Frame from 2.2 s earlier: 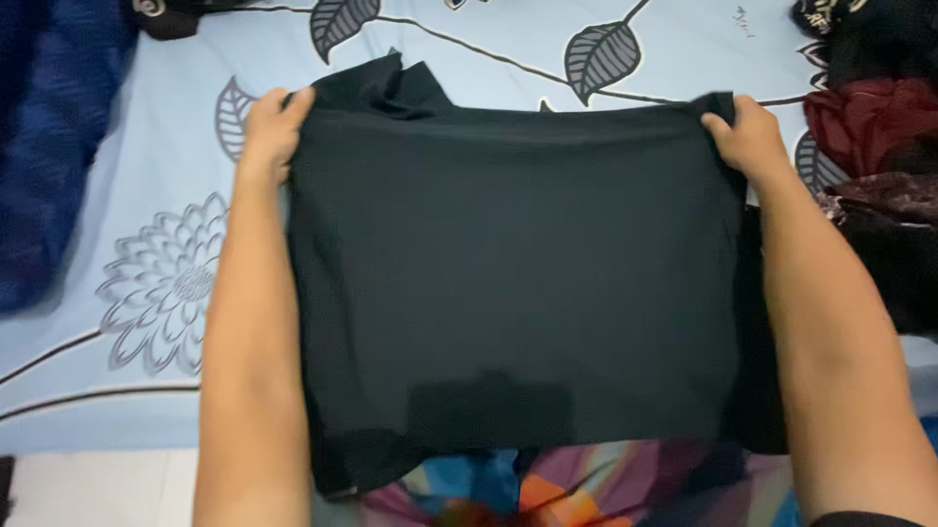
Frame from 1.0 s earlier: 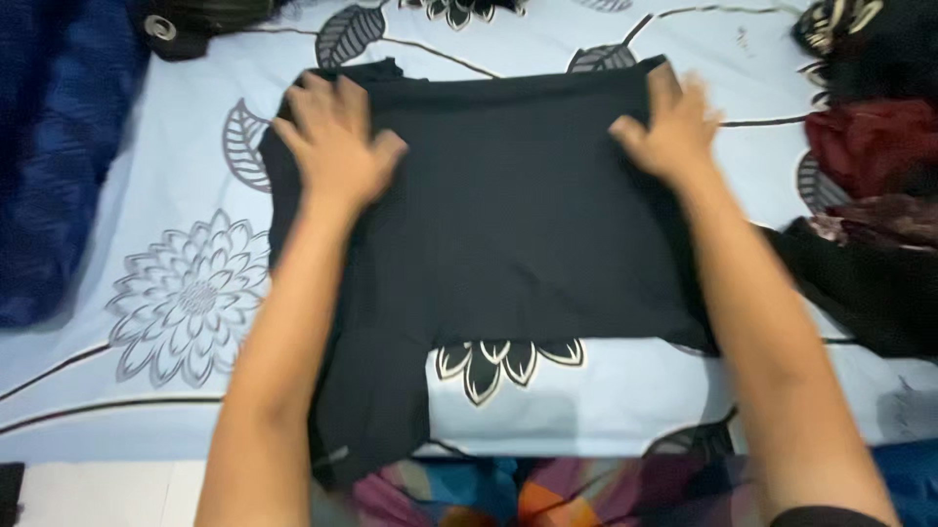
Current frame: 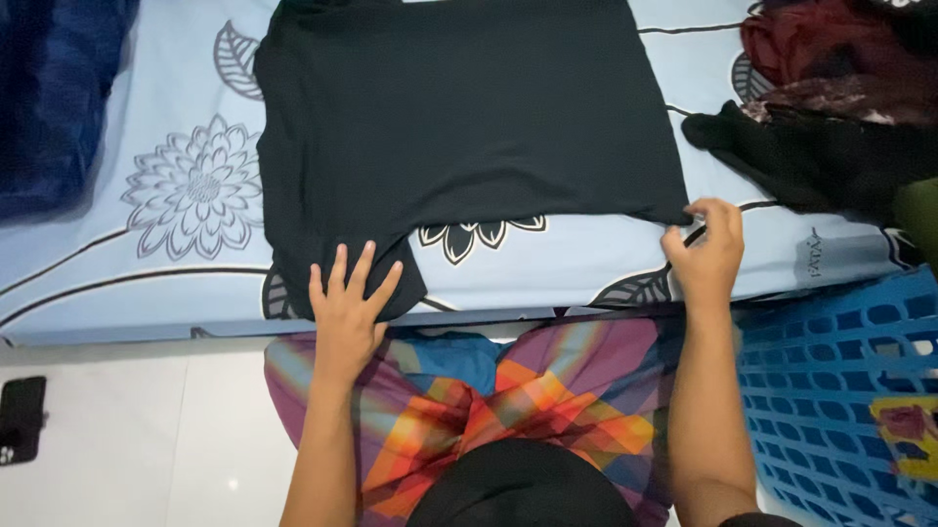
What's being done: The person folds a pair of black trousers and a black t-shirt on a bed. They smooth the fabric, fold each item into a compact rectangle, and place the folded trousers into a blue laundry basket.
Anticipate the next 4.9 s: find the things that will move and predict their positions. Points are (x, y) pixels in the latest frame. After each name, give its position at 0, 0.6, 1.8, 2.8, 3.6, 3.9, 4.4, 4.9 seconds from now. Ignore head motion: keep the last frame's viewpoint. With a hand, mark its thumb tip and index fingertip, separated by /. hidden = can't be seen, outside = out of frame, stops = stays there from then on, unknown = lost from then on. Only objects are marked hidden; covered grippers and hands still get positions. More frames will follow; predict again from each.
black t-shirt: (462, 117) (426, 135) (426, 144) (439, 165) (461, 201) (458, 225) (472, 231) (475, 232)
left hand: (384, 318)/(399, 265) (335, 331)/(343, 317) (234, 211)/(181, 179) (252, 308)/(224, 288) (276, 383)/(250, 367) (276, 411)/(251, 400) (307, 417)/(283, 404) (238, 216)/(232, 232)
right hand: (672, 229)/(687, 212) (687, 224)/(696, 224) (649, 165)/(669, 155) (685, 213)/(701, 209) (693, 278)/(715, 277) (697, 306)/(720, 310) (695, 339)/(719, 327) (657, 161)/(680, 165)

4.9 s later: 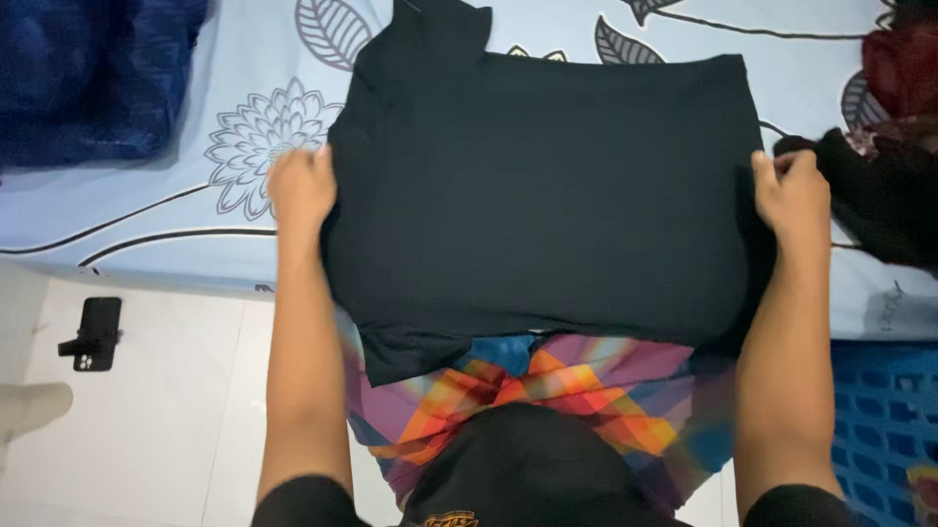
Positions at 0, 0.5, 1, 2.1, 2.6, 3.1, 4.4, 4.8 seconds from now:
black t-shirt: (545, 202) (534, 204) (533, 204) (517, 184) (539, 192) (535, 188) (535, 194) (523, 190)
left hand: (322, 147)/(313, 162) (326, 117)/(324, 124) (319, 112)/(309, 107) (338, 180)/(316, 140) (521, 223)/(512, 169) (418, 187)/(389, 134) (520, 144)/(513, 95) (415, 99)/(395, 59)
right hand: (758, 158)/(782, 166) (750, 112)/(767, 112) (769, 110)/(785, 109) (719, 204)/(752, 167) (587, 219)/(608, 165) (673, 175)/(713, 130) (524, 143)/(539, 93) (664, 103)/(700, 70)

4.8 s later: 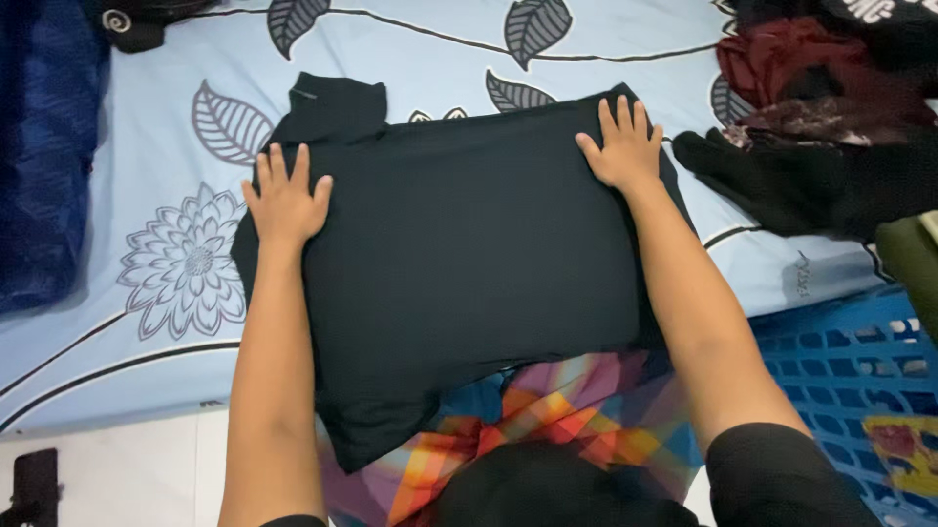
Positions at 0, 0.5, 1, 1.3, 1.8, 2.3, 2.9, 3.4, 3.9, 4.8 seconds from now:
black t-shirt: (462, 246) (468, 246) (460, 259) (468, 252) (472, 251) (477, 246) (482, 250) (474, 255) (480, 243) (476, 286)
left hand: (332, 180)/(303, 143) (438, 186)/(418, 146) (293, 193)/(259, 158) (426, 217)/(401, 174) (305, 217)/(272, 181) (438, 205)/(412, 158) (374, 119)/(352, 84) (334, 95)/(332, 77) (313, 74)/(310, 64) (277, 343)/(275, 335)
right hand: (577, 139)/(603, 102) (435, 173)/(446, 127) (582, 139)/(608, 105) (462, 183)/(467, 132) (577, 156)/(604, 116) (484, 190)/(486, 141) (595, 109)/(596, 81) (609, 103)/(610, 86) (617, 96)/(620, 70) (681, 198)/(676, 189)

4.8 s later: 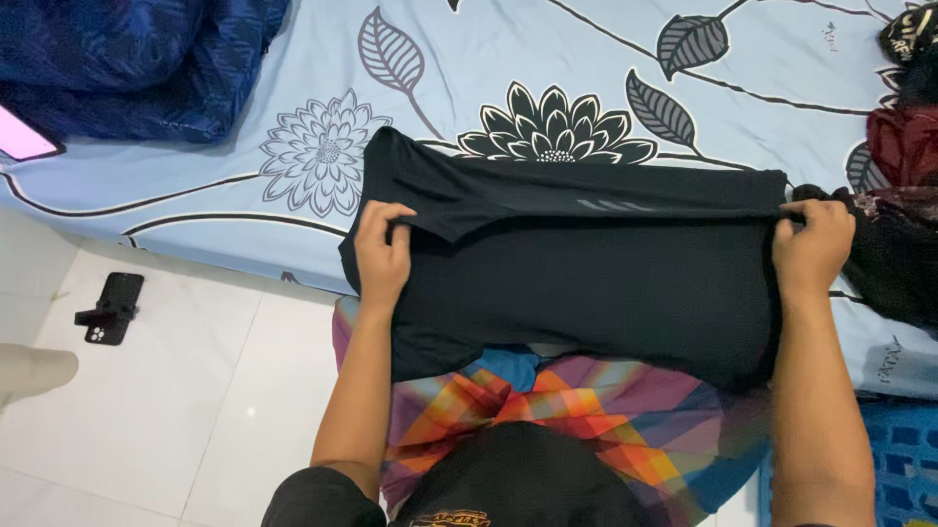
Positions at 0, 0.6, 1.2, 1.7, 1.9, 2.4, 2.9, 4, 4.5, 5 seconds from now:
black t-shirt: (564, 252) (572, 248) (566, 250) (564, 256) (567, 258) (566, 248) (560, 254) (568, 253) (573, 248) (586, 244)
left hand: (407, 222)/(410, 213) (417, 222)/(422, 209) (420, 273)/(430, 249) (355, 148)/(354, 140) (358, 148)/(352, 134) (400, 141)/(409, 116) (385, 143)/(391, 128) (388, 137)/(394, 123) (382, 127)/(385, 117) (411, 104)/(414, 93)
right hand: (790, 232)/(787, 222) (796, 241)/(794, 229) (794, 286)/(790, 256) (807, 203)/(805, 196) (792, 191)/(790, 192) (806, 202)/(803, 184) (787, 205)/(780, 185) (792, 202)/(780, 183) (797, 199)/(788, 187) (820, 198)/(816, 185)

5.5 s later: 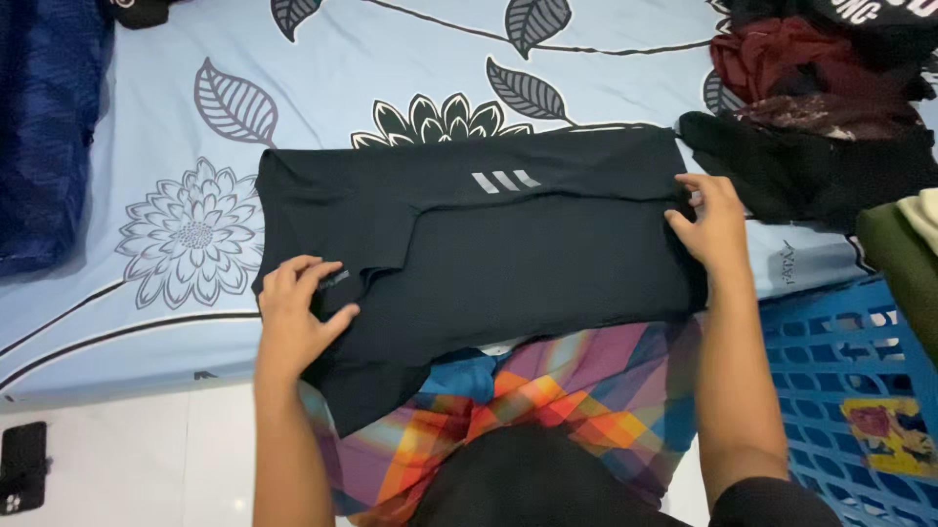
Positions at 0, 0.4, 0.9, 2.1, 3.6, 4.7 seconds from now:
left hand: (347, 301)/(330, 269) (295, 273)/(298, 264) (328, 285)/(306, 253) (262, 232)/(249, 216) (236, 158)/(233, 140) (343, 181)/(318, 143)
right hand: (674, 211)/(684, 180) (708, 185)/(704, 183) (679, 208)/(688, 200) (698, 150)/(697, 125) (682, 136)/(671, 120) (573, 164)/(604, 124)

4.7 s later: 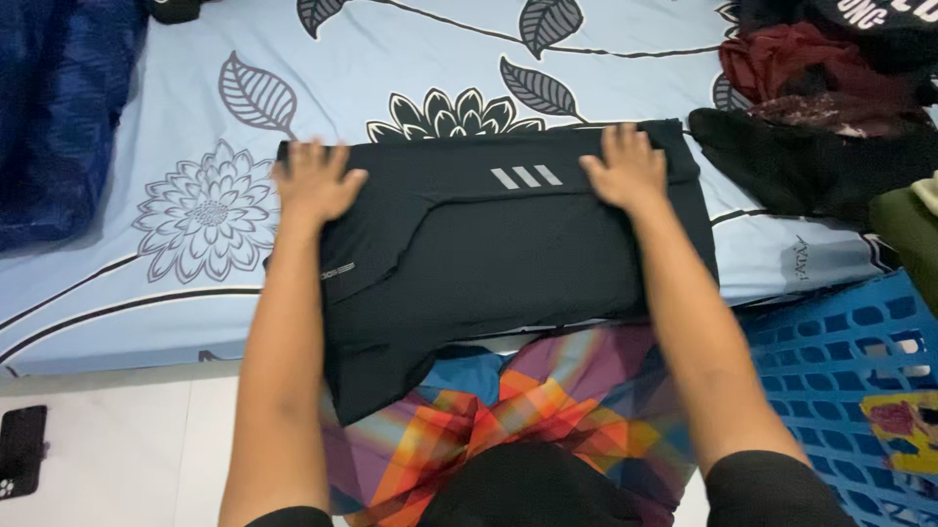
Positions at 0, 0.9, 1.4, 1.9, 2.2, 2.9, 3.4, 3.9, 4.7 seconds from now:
left hand: (364, 173)/(341, 139) (315, 144)/(302, 116) (392, 170)/(367, 135) (388, 170)/(364, 135) (388, 170)/(365, 134) stops
right hand: (584, 159)/(612, 123) (494, 177)/(502, 150) (533, 147)/(552, 113) (692, 118)/(688, 100) (680, 124)/(673, 106) (686, 111)/(686, 108) (677, 120)/(666, 111) (675, 117)/(673, 114) (692, 116)/(697, 98)

